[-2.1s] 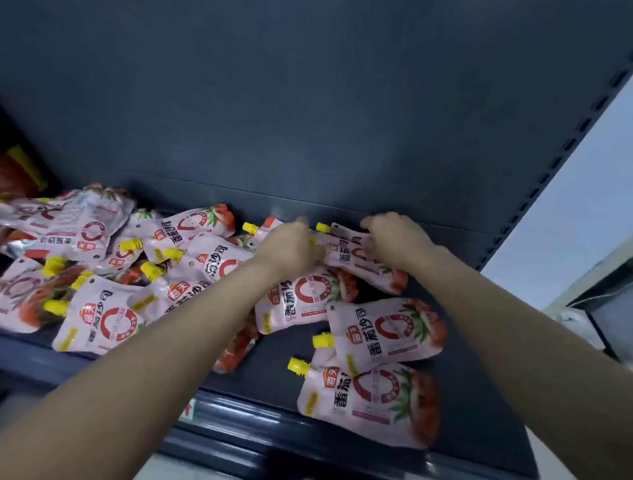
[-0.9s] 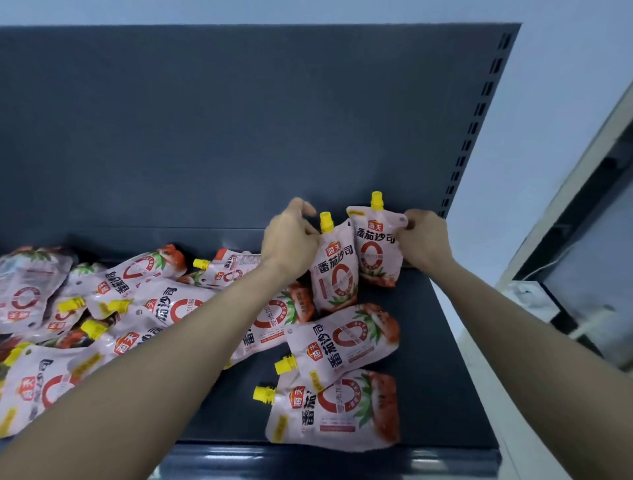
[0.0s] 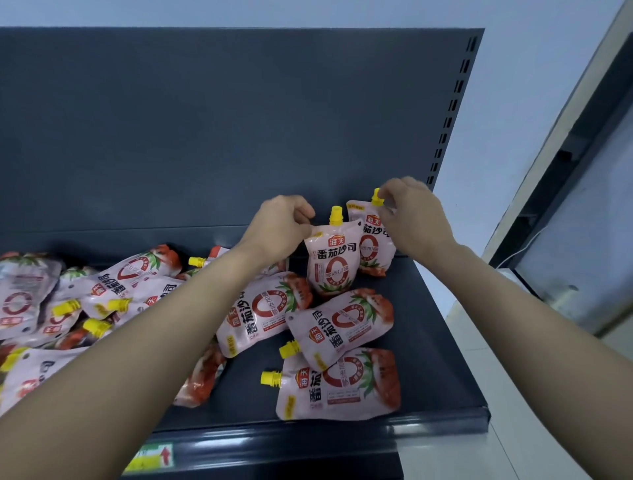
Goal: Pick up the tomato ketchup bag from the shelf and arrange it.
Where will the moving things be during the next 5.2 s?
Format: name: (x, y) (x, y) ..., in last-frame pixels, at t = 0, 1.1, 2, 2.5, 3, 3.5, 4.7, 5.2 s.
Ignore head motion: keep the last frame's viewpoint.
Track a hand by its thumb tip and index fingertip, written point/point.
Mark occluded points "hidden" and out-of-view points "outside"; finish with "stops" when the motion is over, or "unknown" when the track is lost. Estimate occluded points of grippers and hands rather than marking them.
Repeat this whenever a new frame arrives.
pink ketchup pouch: (339, 325) (322, 341) (336, 341) (375, 318) (405, 290) (431, 311) (398, 362) (398, 362)
pink ketchup pouch: (262, 309) (256, 310) (258, 313) (272, 312) (332, 335) (346, 344) (287, 389) (287, 389)
pink ketchup pouch: (338, 384) (338, 384) (338, 384) (338, 384) (338, 384) (338, 384) (332, 397) (338, 410)
pink ketchup pouch: (157, 357) (157, 357) (157, 357) (157, 357) hidden hidden (166, 372) (175, 375)
left hand: (312, 225)/(312, 213) (228, 330)/(210, 296) (222, 323)/(212, 326) (234, 293)/(230, 296) (314, 279)/(328, 280) (318, 277)/(312, 247) (148, 361)/(82, 351) (156, 344)/(156, 344)
right hand: (384, 200)/(382, 192) (314, 336)/(280, 316) (317, 342)/(311, 308) (356, 284)/(370, 282) (426, 265)/(429, 264) (435, 234)/(428, 221) (311, 401)/(311, 359) (318, 374)/(327, 363)

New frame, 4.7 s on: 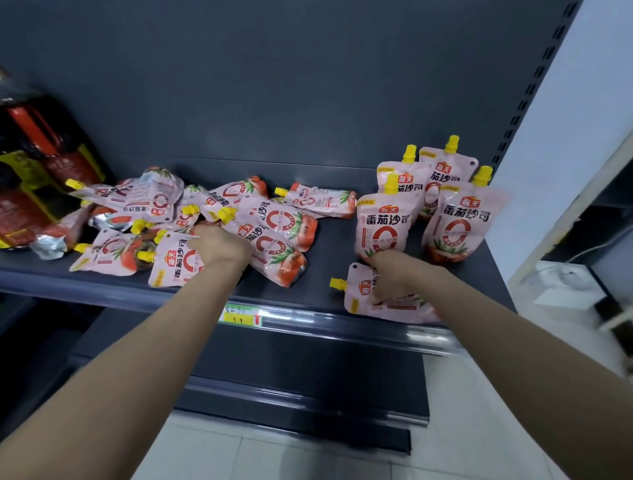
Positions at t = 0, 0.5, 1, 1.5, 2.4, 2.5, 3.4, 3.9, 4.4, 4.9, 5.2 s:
pink ketchup pouch: (388, 297) (398, 289) (453, 265) (471, 273) (199, 182) stops
pink ketchup pouch: (267, 252) (284, 243) (358, 256) (372, 266) (177, 224) stops
pink ketchup pouch: (275, 220) (275, 220) (275, 220) (275, 220) (275, 220) (275, 220) (275, 229) (294, 219) (322, 227) stops
pink ketchup pouch: (178, 260) (178, 260) (178, 260) (178, 260) (178, 260) (178, 260) (207, 259) (229, 241) (251, 235) stops
left hand: (250, 249)/(208, 234) (259, 236)/(261, 233) (334, 233)/(341, 230) (353, 244)/(365, 229) (129, 232)/(134, 221) (125, 240)/(120, 234) (168, 257)/(153, 257) (190, 212)/(193, 213) (239, 200)/(231, 197) (221, 195)/(238, 195) (210, 177)/(217, 177)
right hand: (369, 300)/(371, 275) (380, 275)/(388, 268) (468, 250)/(481, 241) (471, 241)/(489, 228) (184, 181)/(180, 170) (191, 190)/(187, 181) (230, 220)/(231, 209) (267, 178)/(265, 181) (323, 175)/(329, 178) (305, 168)/(321, 172) (277, 155)/(288, 151)

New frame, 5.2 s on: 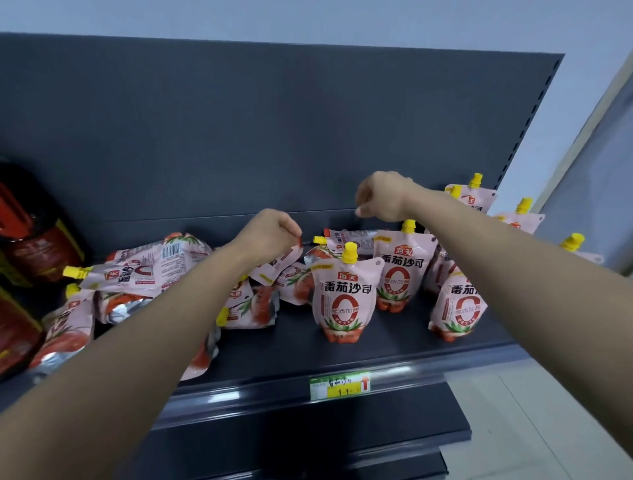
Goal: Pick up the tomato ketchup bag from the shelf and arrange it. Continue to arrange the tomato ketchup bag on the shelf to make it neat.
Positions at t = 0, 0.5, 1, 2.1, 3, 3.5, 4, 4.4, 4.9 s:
pink ketchup pouch: (351, 241) (351, 241) (357, 241) (395, 226) stops
pink ketchup pouch: hidden (330, 260) (330, 260) (342, 256) (360, 218) (363, 219) (357, 221) stops
left hand: (292, 240)/(304, 239) (296, 245)/(294, 239) (295, 244)/(299, 239) (353, 245)/(336, 244) (341, 214)/(343, 209) (349, 206)/(346, 203) (283, 222)/(280, 215) (226, 265)/(223, 258) (203, 288)/(198, 280)
right hand: (356, 208)/(357, 202) (332, 226)/(311, 218) (328, 244)/(308, 243) (406, 188)/(395, 190) (406, 190)/(405, 186) (372, 159)/(368, 155) (310, 188)/(309, 186) (269, 247)/(248, 245) (242, 276)/(235, 269)

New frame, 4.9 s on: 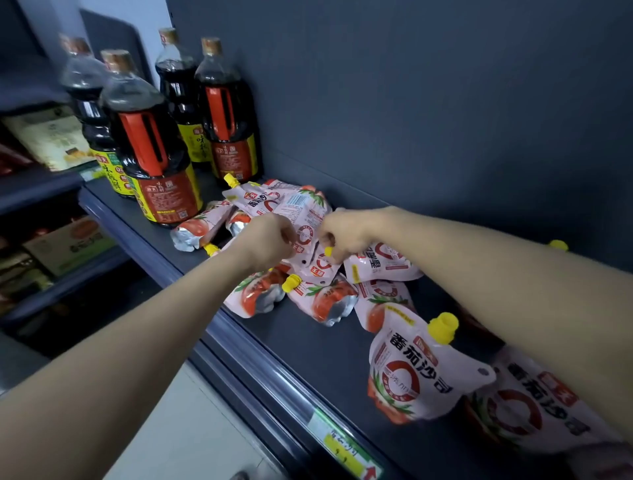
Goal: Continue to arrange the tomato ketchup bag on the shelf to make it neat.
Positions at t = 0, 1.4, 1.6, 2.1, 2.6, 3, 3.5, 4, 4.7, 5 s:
pink ketchup pouch: (381, 262) (466, 251) (466, 251) (459, 243) stops
pink ketchup pouch: (382, 302) (394, 292) (399, 273) (392, 221) (380, 218) (380, 218) (380, 218) (380, 218) (380, 218) hidden
pink ketchup pouch: (302, 220) (302, 220) (302, 220) (302, 220) (302, 220) (293, 228) (285, 219) (273, 192) (273, 172) (282, 167)
pink ketchup pouch: hidden hidden hidden (330, 257) (330, 257) (330, 257) (310, 257) (318, 240) (325, 211) (339, 204)
left hand: (291, 249)/(294, 239) (384, 251)/(380, 231) (404, 226)/(400, 219) (397, 194)/(400, 195) (311, 182)/(317, 178) (260, 256)/(284, 219) (253, 212)/(277, 219) (246, 160)/(253, 175) (252, 141)/(260, 153) (264, 126)/(275, 138)
right hand: (334, 260)/(333, 250) (482, 212)/(492, 209) (478, 212)/(492, 208) (499, 176)/(488, 175) (367, 180)/(369, 182) (306, 232)/(317, 229) (312, 277)/(326, 273) (281, 296)/(275, 255) (342, 173)/(334, 174) (364, 139)/(357, 145)

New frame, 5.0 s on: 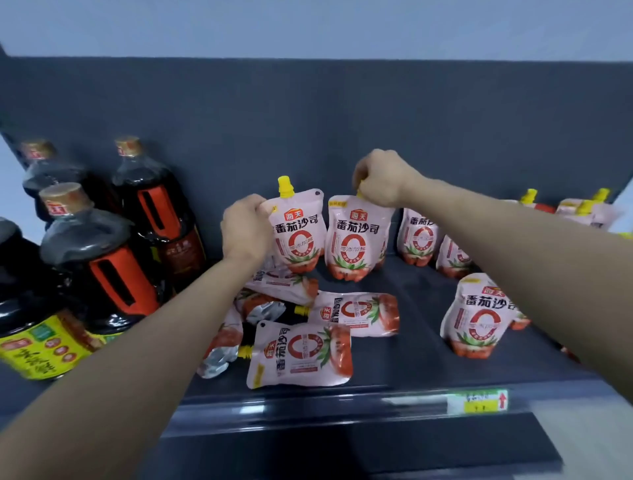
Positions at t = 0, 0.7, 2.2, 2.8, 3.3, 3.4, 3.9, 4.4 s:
pink ketchup pouch: (297, 231) (393, 252) (404, 244) stops
pink ketchup pouch: (355, 238) (446, 256) (460, 250) stops
pink ketchup pouch: (282, 284) (282, 284) (280, 281) (251, 271) (312, 231) (320, 229) (333, 242) (329, 230)
pink ketchup pouch: (354, 314) (354, 314) (354, 314) (354, 314) (354, 314) (354, 314) (356, 314) (351, 294)
left hand: (261, 203)/(269, 209) (370, 219)/(376, 226) (237, 280)/(239, 280) (247, 341)/(251, 321) (306, 304)/(295, 304) (307, 309)/(297, 315) (319, 314)/(302, 309) (318, 271)/(319, 263)
right hand: (371, 180)/(355, 187) (461, 206)/(457, 217) (295, 279)/(305, 272) (275, 269)/(277, 275) (324, 215)/(328, 222) (333, 214)/(338, 220) (340, 226)/(348, 233) (340, 220)/(351, 227)

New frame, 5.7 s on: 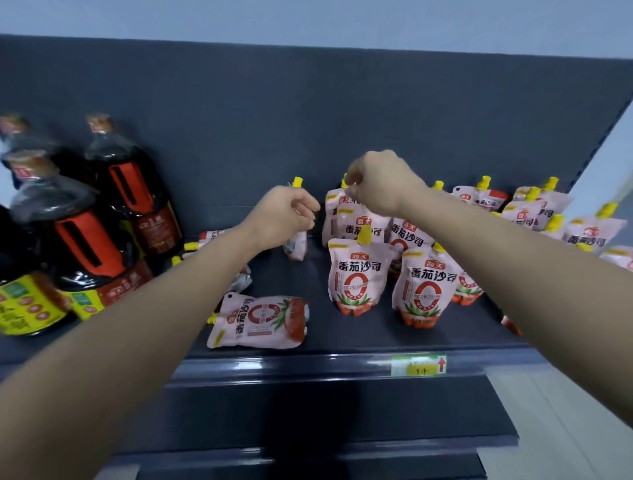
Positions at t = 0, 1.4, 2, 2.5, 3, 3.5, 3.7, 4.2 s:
pink ketchup pouch: (259, 321) (270, 319) (269, 278) (295, 268) (298, 266) stops
pink ketchup pouch: hidden (187, 296) (206, 295) (212, 292) (238, 281) (265, 294) stops
left hand: (306, 223)/(318, 212) (180, 293)/(171, 298) (218, 291)/(199, 293) (212, 300)/(208, 295) (230, 283)/(228, 265) (250, 292)/(255, 268) (230, 285)/(252, 262) (196, 259)/(195, 259)
right hand: (351, 186)/(347, 185) (239, 313)/(249, 296) (280, 235)/(278, 237) (319, 234)/(315, 237) (314, 226)/(313, 230) (315, 223)/(314, 229) (300, 208)/(296, 209) (230, 215)/(232, 208)

